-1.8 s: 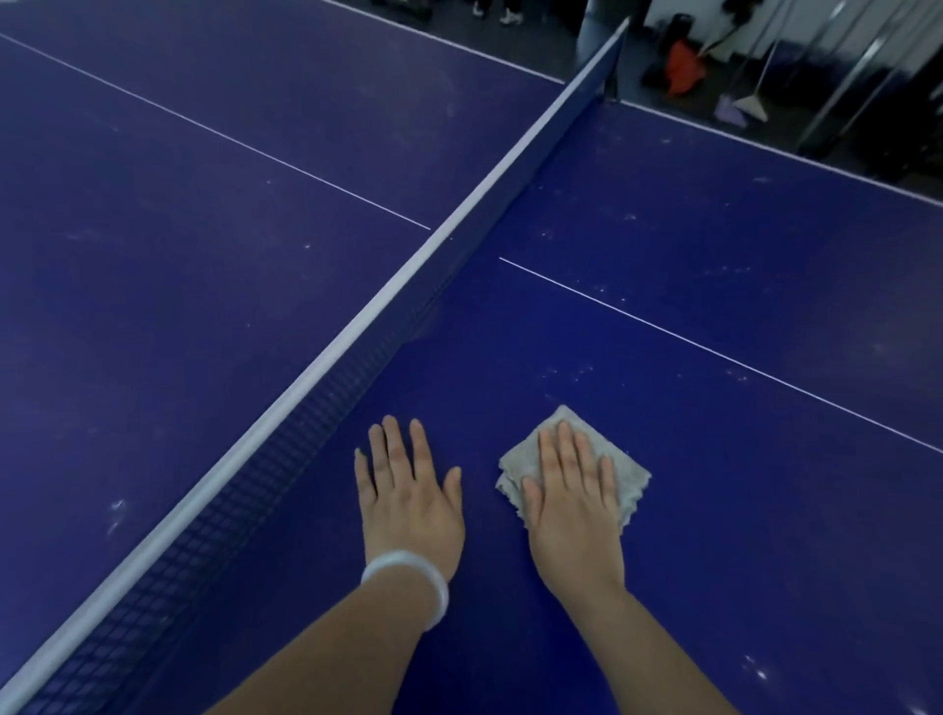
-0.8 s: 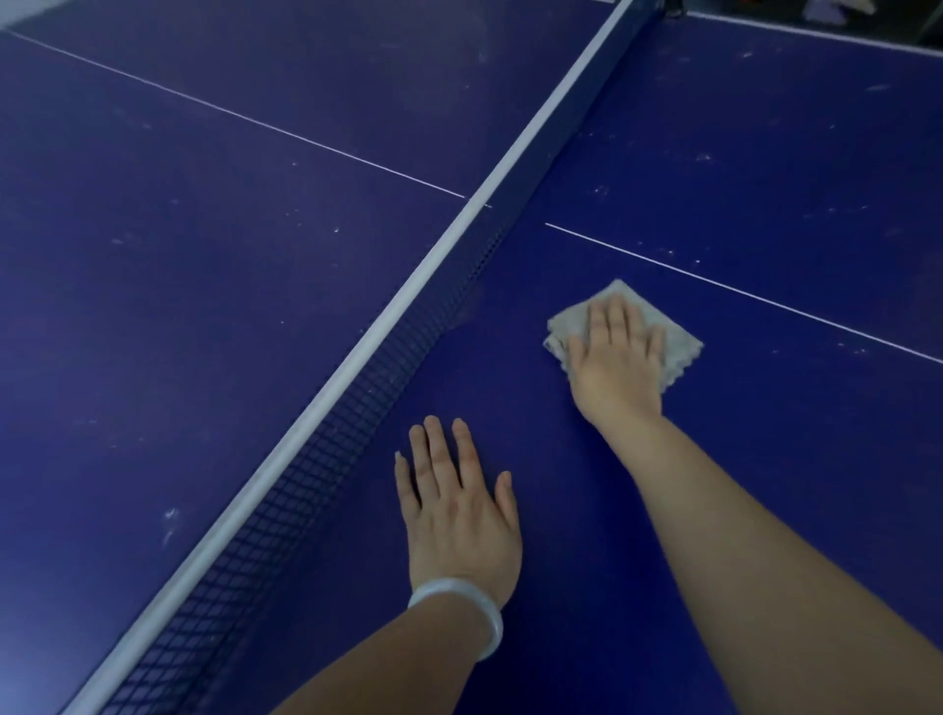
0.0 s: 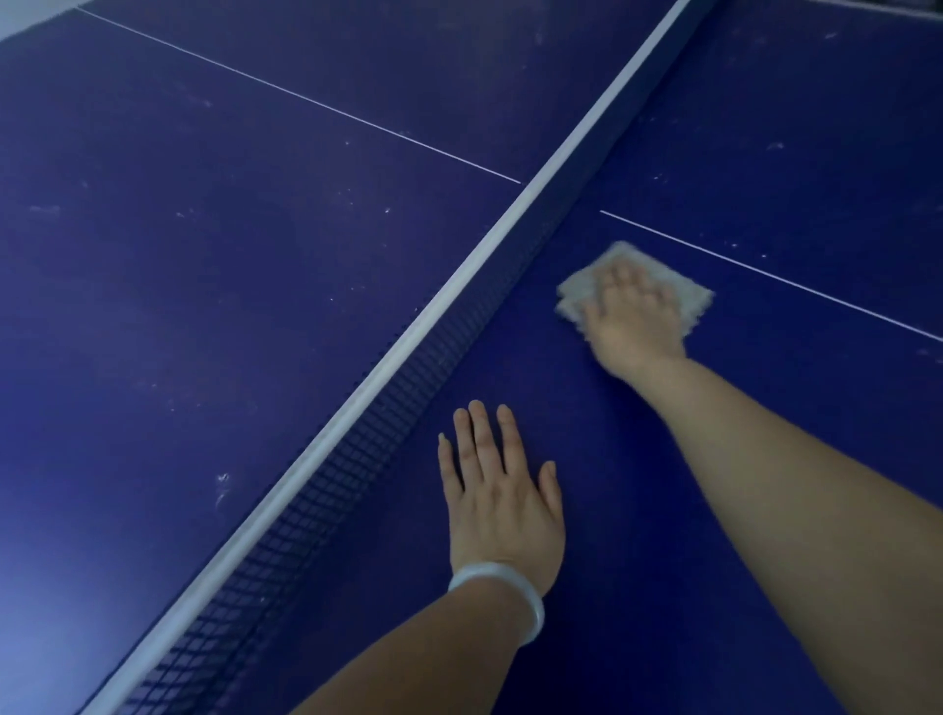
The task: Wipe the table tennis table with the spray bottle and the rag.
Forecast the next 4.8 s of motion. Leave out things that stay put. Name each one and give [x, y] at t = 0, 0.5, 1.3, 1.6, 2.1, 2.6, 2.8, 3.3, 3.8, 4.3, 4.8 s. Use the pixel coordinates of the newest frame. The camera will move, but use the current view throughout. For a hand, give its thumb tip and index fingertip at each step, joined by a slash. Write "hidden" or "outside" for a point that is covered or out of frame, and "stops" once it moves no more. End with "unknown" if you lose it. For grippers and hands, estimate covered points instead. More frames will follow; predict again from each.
folded gray rag: [634, 299] [802, 441] outside [810, 387] [814, 394] [920, 547] [925, 604] [903, 582] outside outside outside
left hand: [545, 461]/[496, 408] [542, 460]/[492, 407] [706, 517]/[644, 447] [710, 519]/[646, 447] [710, 521]/[650, 446] [704, 519]/[644, 446] [700, 517]/[641, 446] [645, 671]/[600, 569] outside/[580, 676] stops
right hand: [595, 294]/[610, 263] [753, 423]/[785, 383] [938, 440]/outside [767, 370]/[783, 328] [775, 380]/[805, 336] [867, 530]/[893, 472] [865, 596]/[884, 519] [836, 559]/[869, 499] outside outside outside

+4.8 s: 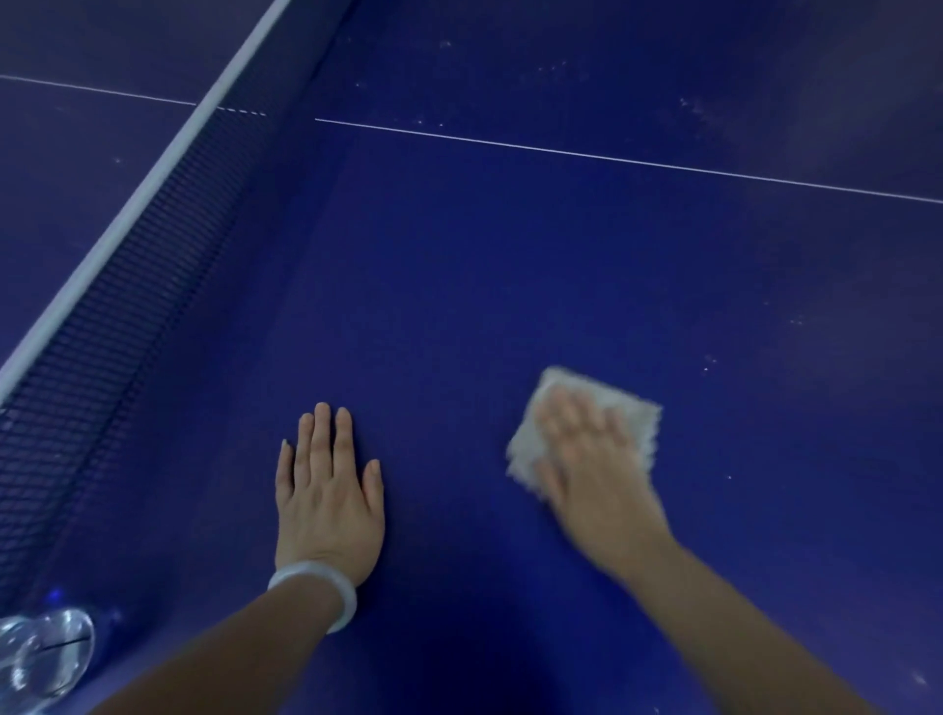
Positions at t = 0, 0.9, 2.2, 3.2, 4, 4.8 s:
folded gray rag: [582, 442] [547, 537] outside outside outside [911, 630]
left hand: [368, 460]/[333, 411] [364, 465]/[333, 415] [398, 592]/[381, 521] [680, 657]/[620, 576] [686, 664]/[620, 574] [692, 670]/[624, 579]
right hand: [547, 457]/[551, 408] [498, 534]/[534, 478] outside/[522, 649] outside outside/[842, 698] [854, 618]/[877, 554]

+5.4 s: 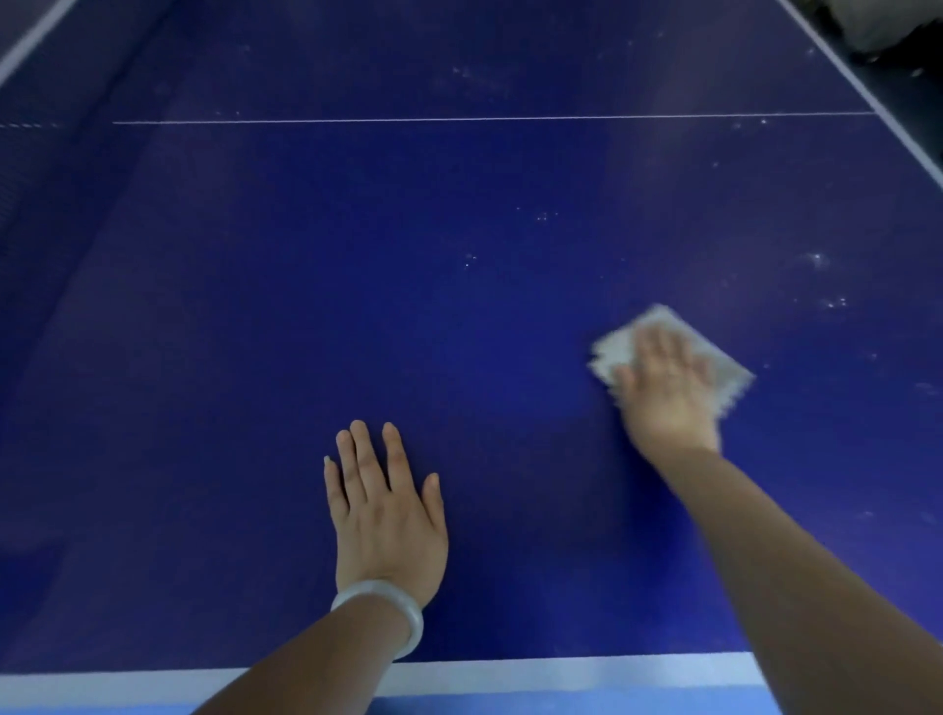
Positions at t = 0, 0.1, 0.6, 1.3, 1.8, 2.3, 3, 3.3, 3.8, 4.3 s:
folded gray rag: [669, 372] [761, 412] [761, 454] [737, 534] [697, 557] [821, 563] [903, 532] [920, 581] outside outside
left hand: [425, 476]/[381, 427] [425, 476]/[380, 426] [427, 477]/[381, 429] [426, 478]/[378, 431] [587, 448]/[570, 396] [618, 457]/[578, 401] [635, 449]/[609, 402] [752, 436]/[693, 390] [741, 443]/[686, 400] [755, 438]/[687, 398]
right hand: [628, 366]/[650, 327] [711, 387]/[747, 366] [711, 433]/[743, 398] [690, 524]/[713, 476] [650, 551]/[673, 496] [771, 558]/[788, 502] [849, 520]/[868, 467] [869, 588]/[864, 522] [901, 555]/[893, 490] outside

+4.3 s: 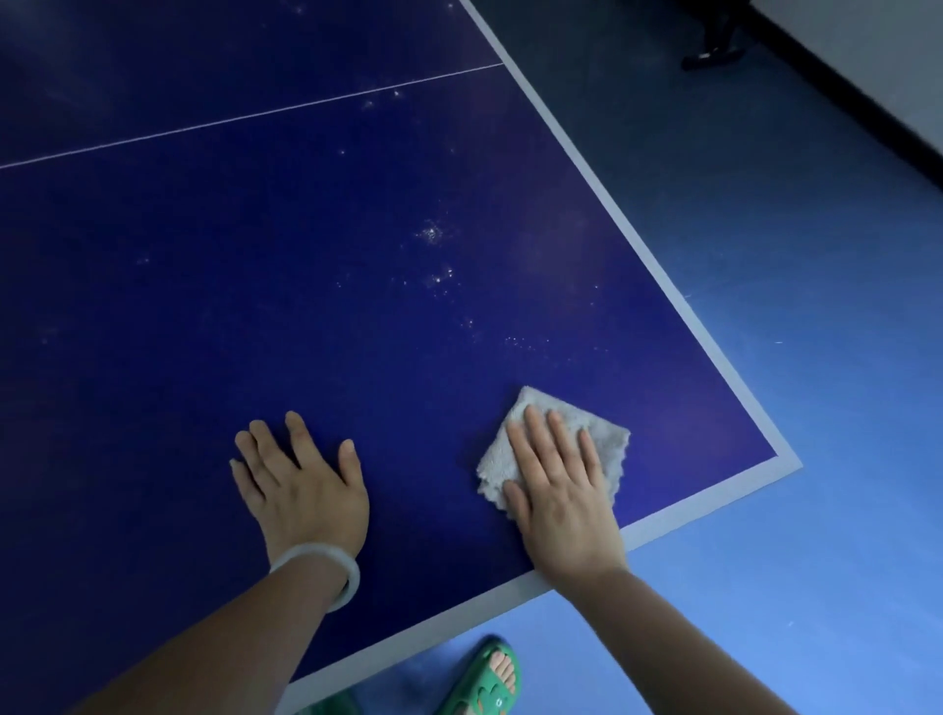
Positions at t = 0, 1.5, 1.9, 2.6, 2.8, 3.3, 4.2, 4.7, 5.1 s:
folded gray rag: [551, 460] [665, 335] [660, 324] [584, 220] [465, 223] [467, 225] [469, 277] [513, 297] [599, 352]
left hand: [340, 446]/[281, 423] [445, 425]/[403, 393] stops
right hand: [513, 475]/[519, 421] [632, 342]/[636, 301] [638, 344]/[625, 304] [547, 220]/[556, 190] [424, 221]/[436, 191] [427, 241]/[432, 202] [439, 303]/[428, 263] [487, 320]/[476, 277] [561, 375]/[560, 332]

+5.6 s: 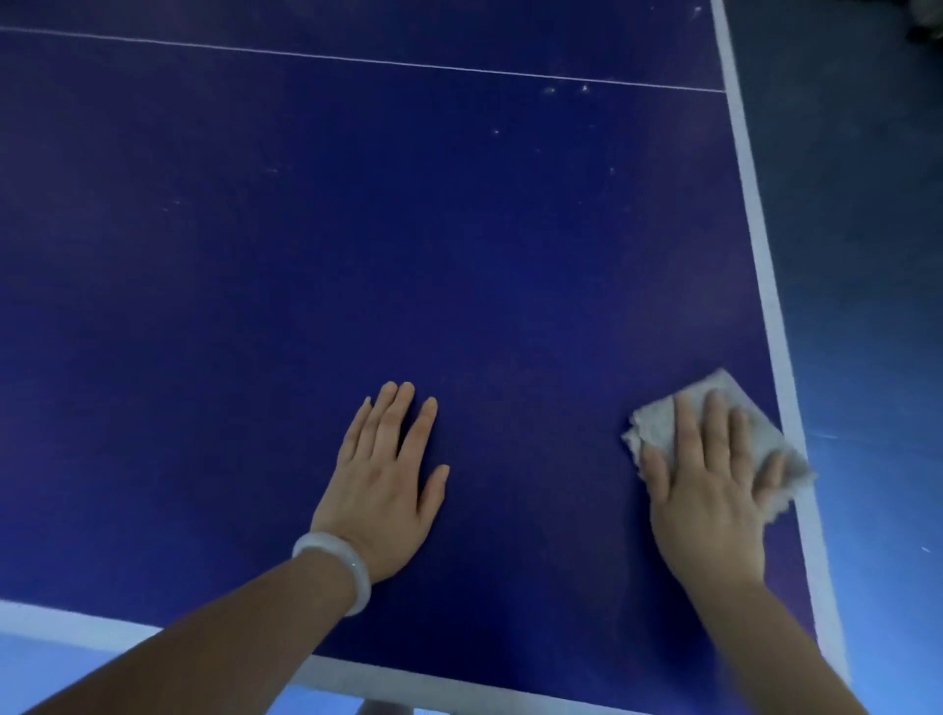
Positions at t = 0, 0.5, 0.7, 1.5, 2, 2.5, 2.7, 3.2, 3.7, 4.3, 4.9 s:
folded gray rag: [715, 453] [592, 339] [589, 336] [564, 323] [643, 342] [640, 387] [653, 368] [578, 378] [662, 348] [664, 273] [650, 190]
left hand: [439, 462]/[422, 403] [440, 462]/[425, 404] [397, 437]/[394, 393] [325, 393]/[302, 347] [324, 396]/[301, 348] [330, 386]/[302, 350] [405, 331]/[385, 299] [453, 271]/[422, 236] [456, 271]/[425, 236] [468, 262]/[439, 228] [493, 216]/[450, 190]
right hand: [656, 448]/[686, 406] [543, 346]/[570, 300] [539, 344]/[563, 298] [514, 310]/[554, 283] [595, 331]/[636, 297] [589, 398]/[614, 350] [600, 363]/[633, 324] [527, 386]/[545, 340] [604, 341]/[641, 306] [614, 279]/[639, 240] [612, 203]/[620, 163]

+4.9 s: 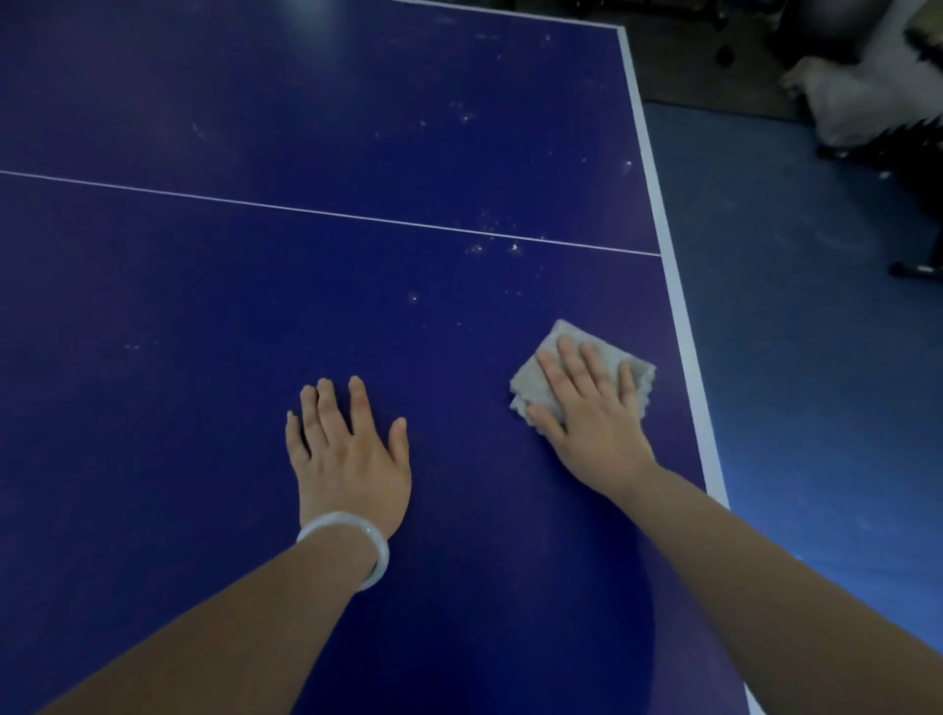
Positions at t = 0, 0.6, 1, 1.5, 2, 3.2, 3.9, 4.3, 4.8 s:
folded gray rag: [581, 386] [565, 282] [434, 265] [529, 302] [580, 356] [566, 465] [491, 456] [476, 471] [494, 445]
left hand: [395, 422]/[348, 381] [395, 421]/[347, 380] [395, 417]/[349, 376] [396, 419]/[349, 380] [398, 421]/[351, 381] [393, 424]/[347, 384] [320, 503]/[318, 440] [155, 572]/[125, 499] [157, 570]/[130, 494]
right hand: [537, 403]/[547, 347] [525, 282]/[542, 250] [392, 275]/[399, 238] [487, 307]/[505, 273] [530, 346]/[559, 309] [520, 491]/[525, 432] [426, 458]/[467, 406] [413, 453]/[468, 410] [439, 428]/[487, 388]

